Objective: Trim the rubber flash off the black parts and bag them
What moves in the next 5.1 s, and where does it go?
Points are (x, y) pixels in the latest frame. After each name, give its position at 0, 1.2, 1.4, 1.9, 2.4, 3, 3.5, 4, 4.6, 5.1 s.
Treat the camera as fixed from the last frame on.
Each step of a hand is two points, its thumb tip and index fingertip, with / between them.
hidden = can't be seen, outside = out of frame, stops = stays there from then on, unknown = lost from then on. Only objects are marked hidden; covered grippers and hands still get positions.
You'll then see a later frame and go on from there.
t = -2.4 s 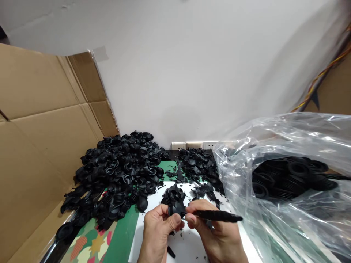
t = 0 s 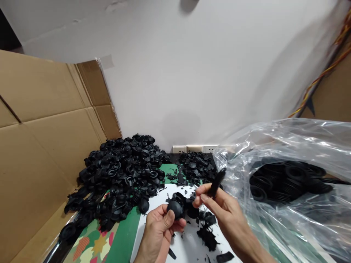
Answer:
black ribbed rubber boot: (175, 209) (174, 212) (175, 210) (175, 210) (173, 214) (175, 213) (173, 210) (174, 205) (175, 213) (175, 217)
black-handled tweezers: (214, 186) (185, 214) (181, 216) (191, 206) (187, 212) (206, 196) (201, 200) (196, 206) (199, 207) (199, 209)
left hand: (177, 208)/(178, 212) (185, 220)/(178, 222) (185, 221)/(181, 222) (179, 211)/(179, 214) (179, 217)/(176, 223) (173, 208)/(171, 221) (171, 205)/(170, 218) (174, 205)/(178, 212) (174, 209)/(168, 201) (182, 224)/(179, 213)
right hand: (200, 192)/(197, 194) (188, 214)/(184, 222) (190, 219)/(187, 224) (183, 208)/(188, 217) (184, 212)/(190, 222) (198, 201)/(198, 206) (188, 201)/(191, 210) (181, 204)/(183, 212) (186, 204)/(189, 215) (181, 209)/(181, 210)

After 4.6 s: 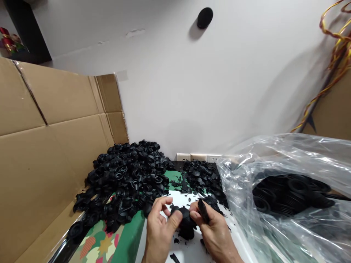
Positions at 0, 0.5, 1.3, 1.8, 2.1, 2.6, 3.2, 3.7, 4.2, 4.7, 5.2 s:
black ribbed rubber boot: (181, 216) (180, 221) (181, 228) (178, 218) (182, 220) (183, 224) (178, 224) (179, 218) (181, 213) (181, 215) (182, 219)
black-handled tweezers: (204, 212) (204, 214) (197, 197) (200, 212) (199, 210) (222, 198) (197, 227) (202, 212) stops
left hand: (181, 211)/(174, 203) (187, 228)/(184, 216) (185, 227)/(183, 219) (189, 225)/(182, 206) (189, 226)/(186, 216) (186, 231)/(184, 216) (180, 229)/(186, 214) (184, 223)/(181, 209) (185, 216)/(181, 202) (188, 223)/(183, 206) (190, 229)/(191, 210)
right hand: (191, 208)/(194, 219) (187, 213)/(186, 214) (191, 195)/(193, 202) (187, 209)/(185, 211) (189, 203)/(192, 214) (205, 189)/(199, 197) (193, 225)/(185, 228) (199, 213)/(197, 214) (191, 213)/(184, 204) (187, 213)/(192, 223) (187, 219)/(194, 226)

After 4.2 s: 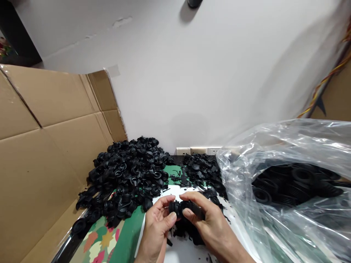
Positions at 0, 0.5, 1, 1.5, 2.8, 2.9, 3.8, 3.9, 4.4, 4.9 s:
black ribbed rubber boot: (175, 209) (177, 210) (178, 214) (180, 217) (181, 209) (179, 207) (168, 211) (169, 210) (171, 210) (171, 215)
black-handled tweezers: (195, 210) (196, 208) (195, 207) (205, 197) (200, 199) (196, 197) (201, 197) (197, 206) (183, 221) (203, 202)
left hand: (179, 212)/(176, 197) (183, 218)/(179, 201) (186, 223)/(186, 205) (183, 211)/(181, 210) (185, 202)/(183, 203) (184, 202)/(181, 205) (169, 207)/(170, 204) (170, 208)/(170, 203) (171, 207)/(168, 201) (168, 210)/(172, 203)
right hand: (186, 208)/(179, 199) (182, 208)/(188, 218) (182, 214)/(189, 221) (194, 199)/(198, 206) (184, 195)/(189, 206) (181, 191)/(187, 202) (189, 194)/(189, 198) (183, 202)/(184, 211) (181, 221)/(181, 223) (190, 197)/(191, 206)

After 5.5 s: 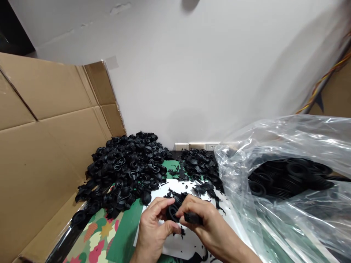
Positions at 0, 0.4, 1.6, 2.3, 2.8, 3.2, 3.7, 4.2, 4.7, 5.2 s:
black ribbed rubber boot: (173, 213) (172, 213) (172, 209) (176, 213) (172, 211) (168, 212) (168, 215) (170, 212) (167, 214) (168, 218)
black-handled tweezers: (193, 218) (186, 229) (200, 198) (206, 191) (212, 193) (201, 201) (188, 212) (192, 210) (194, 196) (211, 207)
left hand: (182, 225)/(176, 201) (181, 221)/(175, 207) (177, 218)/(170, 200) (179, 222)/(175, 204) (176, 222)/(170, 202) (174, 223)/(167, 205) (175, 225)/(170, 208) (173, 218)/(168, 207) (170, 218)/(168, 212) (173, 223)/(169, 215)
right hand: (184, 217)/(180, 223) (188, 225)/(181, 225) (187, 194)/(190, 206) (189, 189)/(194, 199) (196, 192)/(198, 197) (190, 199)/(191, 208) (172, 214)/(177, 223) (177, 208)/(181, 220) (183, 199)/(182, 202) (191, 204)/(197, 209)

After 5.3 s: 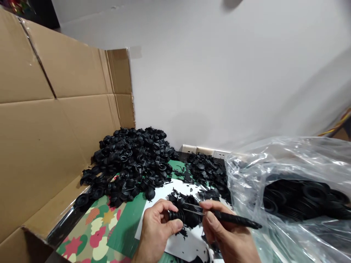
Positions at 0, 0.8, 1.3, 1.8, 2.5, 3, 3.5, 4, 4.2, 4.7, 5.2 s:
black ribbed rubber boot: (173, 216) (176, 218) (178, 225) (176, 217) (186, 219) (188, 217) (186, 217) (179, 216) (179, 217) (180, 219) (184, 224)
black-handled tweezers: (222, 216) (222, 223) (246, 209) (207, 213) (207, 214) (208, 214) (207, 212) (231, 221) (226, 224) (226, 225) (218, 255)
left hand: (181, 223)/(177, 213) (183, 226)/(182, 216) (184, 236)/(181, 222) (181, 225)/(176, 213) (190, 234)/(192, 209) (192, 226)/(188, 207) (189, 221)/(189, 215) (181, 220)/(184, 217) (183, 219)/(186, 218) (184, 221)/(188, 222) (185, 226)/(191, 232)
right hand: (205, 210)/(202, 208) (204, 219)/(202, 217) (219, 201)/(218, 198) (191, 213)/(190, 216) (192, 210)/(194, 226) (195, 207)/(205, 230) (194, 204)/(198, 228) (208, 217)/(205, 214) (202, 221)/(203, 217) (203, 220)/(202, 220) (202, 230)/(195, 230)

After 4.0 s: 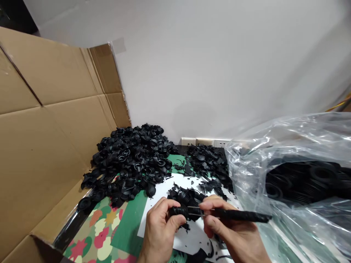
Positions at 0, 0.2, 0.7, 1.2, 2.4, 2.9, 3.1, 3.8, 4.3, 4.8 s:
black ribbed rubber boot: (178, 212) (178, 213) (179, 215) (182, 220) (183, 216) (190, 221) (194, 226) (194, 224) stops
black-handled tweezers: (229, 214) (223, 217) (224, 218) (216, 249) (201, 208) (210, 214) (214, 218) (216, 219) (214, 217) (218, 213)
left hand: (180, 216)/(183, 212) (182, 215)/(185, 213) (183, 216)/(187, 218) (185, 221)/(190, 227) (186, 225)/(184, 208) (189, 225)/(188, 212) (192, 228)/(191, 219) (194, 225)/(198, 223) (193, 224)/(198, 221) (192, 223)/(197, 219)
right hand: (204, 212)/(202, 209) (199, 216)/(200, 211) (199, 216)/(199, 215) (200, 226)/(193, 225) (189, 211)/(192, 222) (198, 216)/(201, 232) (200, 220)/(205, 236) (200, 216)/(207, 235) (200, 216)/(204, 231) (199, 214)/(203, 225)

